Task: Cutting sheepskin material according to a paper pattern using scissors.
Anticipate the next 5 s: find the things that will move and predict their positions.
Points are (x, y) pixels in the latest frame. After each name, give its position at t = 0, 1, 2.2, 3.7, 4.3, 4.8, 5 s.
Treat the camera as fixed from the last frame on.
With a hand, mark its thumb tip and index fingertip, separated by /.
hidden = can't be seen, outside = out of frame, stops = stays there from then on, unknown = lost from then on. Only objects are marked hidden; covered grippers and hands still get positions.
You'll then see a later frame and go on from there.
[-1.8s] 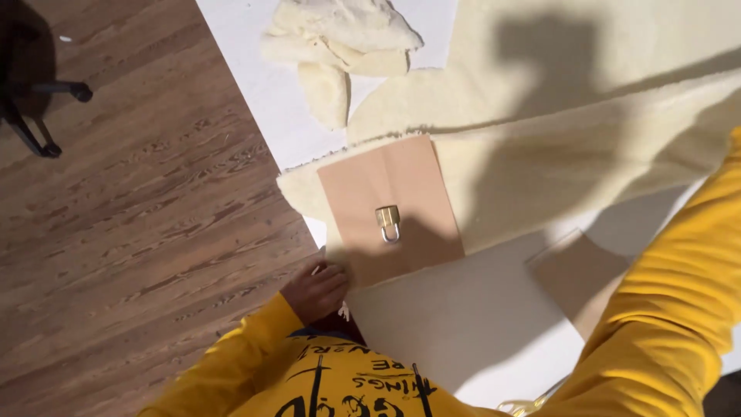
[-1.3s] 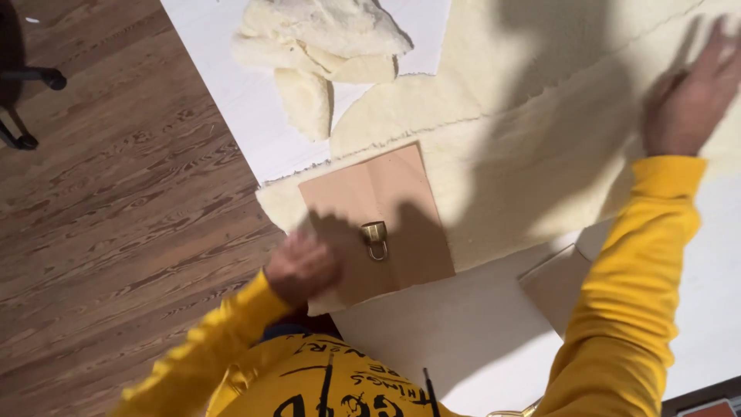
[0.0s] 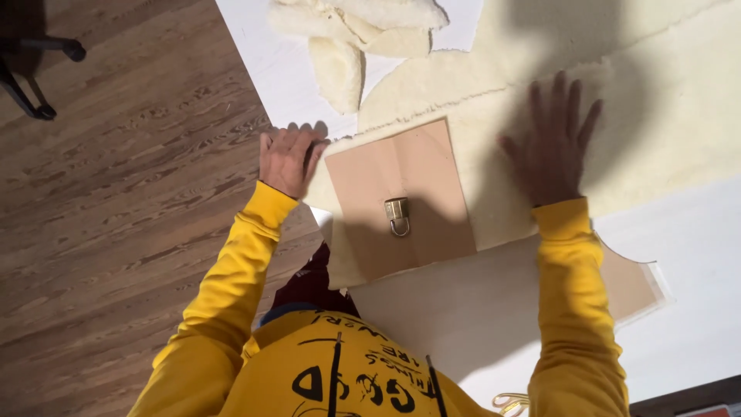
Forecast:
gold-handled scissors: (512, 404) (512, 404) (512, 404) (535, 391) (503, 364) (390, 313) (384, 304)
curved paper pattern, printed white with brown back: (619, 284) (653, 296) (555, 187) (544, 182) stops
left hand: (324, 145)/(318, 140) (453, 282)/(459, 256) (493, 147)/(505, 119) (437, 284)/(461, 254) (363, 303)/(370, 280) (352, 293)/(351, 277) (352, 294)/(349, 280)
right hand: (496, 136)/(535, 83) (627, 312)/(661, 319) (553, 222)/(591, 206) (502, 401)/(517, 402) (479, 383)/(484, 361) (393, 339)/(385, 346) (382, 328)/(379, 339)

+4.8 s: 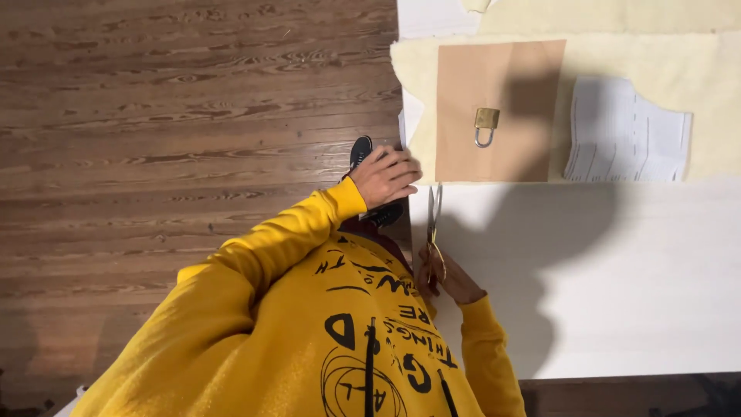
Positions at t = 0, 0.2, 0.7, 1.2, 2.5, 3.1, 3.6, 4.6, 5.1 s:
gold-handled scissors: (432, 232) (429, 222) (430, 216) (432, 212) (436, 194) (437, 183) (436, 173) (438, 148) (437, 144)
left hand: (413, 191)/(418, 175) (415, 190)/(418, 175) (416, 188)/(420, 177) (419, 185)/(424, 174) (411, 185)/(419, 180) (410, 191)/(418, 183) (414, 188)/(419, 181) (417, 186)/(420, 180) (413, 153)/(416, 149)
right hand: (434, 252)/(419, 262) (425, 239)/(415, 253) (425, 231)/(422, 247) (431, 229)/(426, 245) (431, 211)/(431, 229) (432, 196)/(430, 218) (427, 186)/(428, 206) (427, 159)/(422, 178) (426, 153)/(423, 171)

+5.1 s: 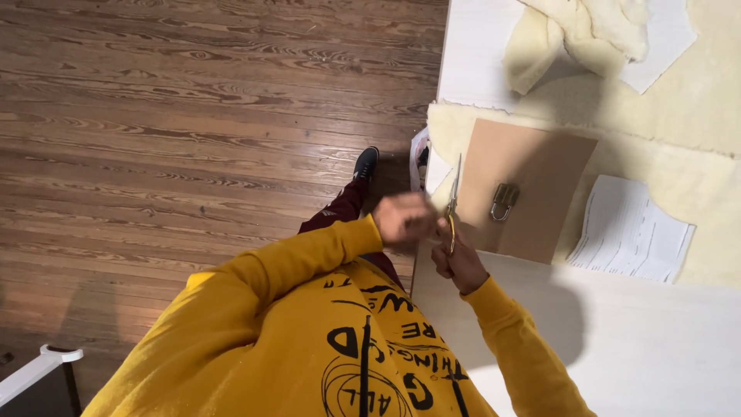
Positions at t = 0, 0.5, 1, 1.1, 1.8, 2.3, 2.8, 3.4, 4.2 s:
gold-handled scissors: (453, 205) (453, 204) (451, 201) (452, 198) (457, 189) (454, 187) (459, 177) (460, 166) (464, 151)
left hand: (429, 214)/(432, 210) (460, 167)/(450, 172) (453, 167)/(448, 173) (452, 167)/(448, 173) (453, 167)/(451, 170) (457, 151)/(452, 160) (457, 151)/(449, 162) (455, 155)/(449, 161) (448, 160)/(451, 155)
right hand: (443, 221)/(436, 235) (447, 219)/(436, 239) (442, 220)/(434, 235) (444, 217)/(435, 232) (446, 208)/(436, 217) (447, 206)/(445, 225) (453, 194)/(436, 205) (451, 182)/(430, 180) (455, 165)/(440, 182)

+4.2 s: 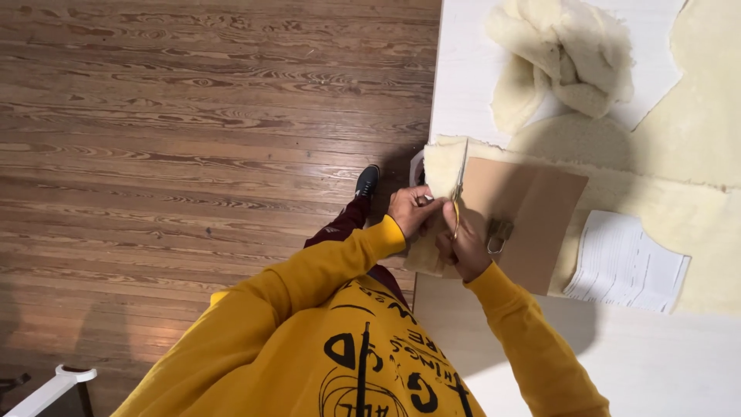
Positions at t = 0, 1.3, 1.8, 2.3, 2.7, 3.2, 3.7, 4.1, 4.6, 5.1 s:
gold-handled scissors: (459, 191) (527, 205) (539, 317) (556, 414) outside (482, 339) (494, 289) (402, 194) (451, 141) (453, 144)
small cream sheepskin offcut: (440, 185) (431, 210) (425, 242) (381, 214) (428, 172) hidden hidden hidden hidden hidden
left hand: (442, 200)/(446, 193) (428, 224)/(421, 209) (425, 268)/(421, 240) (392, 226)/(385, 202) (428, 195)/(430, 186) (411, 151)/(412, 143) (463, 145)/(456, 134) (476, 131)/(469, 128) (494, 129)/(499, 141) (521, 128)/(523, 133)
right hand: (449, 206)/(436, 221) (521, 221)/(505, 236) (537, 335)/(512, 337) (547, 407)/(523, 385) outside (455, 326)/(458, 328) (472, 258)/(496, 293) (379, 199)/(370, 187) (439, 139)/(409, 126) (440, 141)/(412, 132)

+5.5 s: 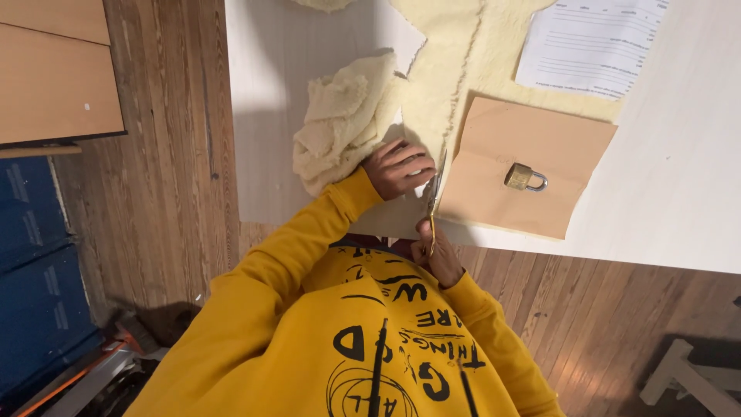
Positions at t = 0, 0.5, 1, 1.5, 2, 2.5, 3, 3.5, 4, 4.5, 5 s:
gold-handled scissors: (433, 203) (432, 202) (430, 207) (444, 266) (431, 251) (427, 249) (423, 246) (423, 241) (424, 238) (425, 233) (427, 228)
left hand: (424, 172)/(430, 170) (424, 173)/(429, 172) (427, 172)/(429, 171) (429, 201)/(422, 194) (438, 202)/(423, 200) (435, 204)/(427, 200) (431, 210)/(415, 190) stops
right hand: (426, 224)/(419, 239) (424, 224)/(414, 235) (424, 225)/(410, 237) (446, 288)/(432, 292) (426, 276)/(416, 279) (423, 272)/(411, 279) (417, 266)/(403, 262) (415, 256)/(407, 266) (416, 254)/(407, 264) (416, 251)/(412, 264) (417, 245)/(413, 258)

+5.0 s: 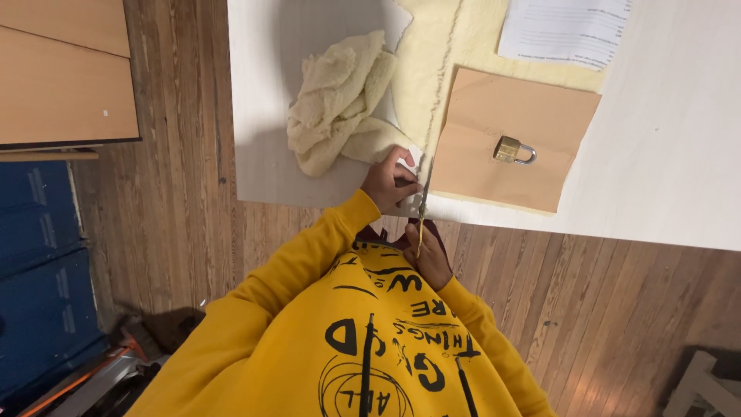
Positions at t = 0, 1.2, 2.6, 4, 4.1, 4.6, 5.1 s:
gold-handled scissors: (423, 208) (428, 189) (436, 162) (441, 131) (442, 128) (447, 113) (450, 99)
left hand: (421, 188)/(408, 166) (420, 193)/(410, 168) (420, 197)/(413, 173) (419, 202)/(412, 181) stops
right hand: (412, 225)/(409, 239) (418, 204)/(412, 225) (430, 172)/(416, 196) (430, 142)/(429, 164) (433, 140)/(432, 165) (439, 124)/(438, 153) (441, 108)/(436, 140)

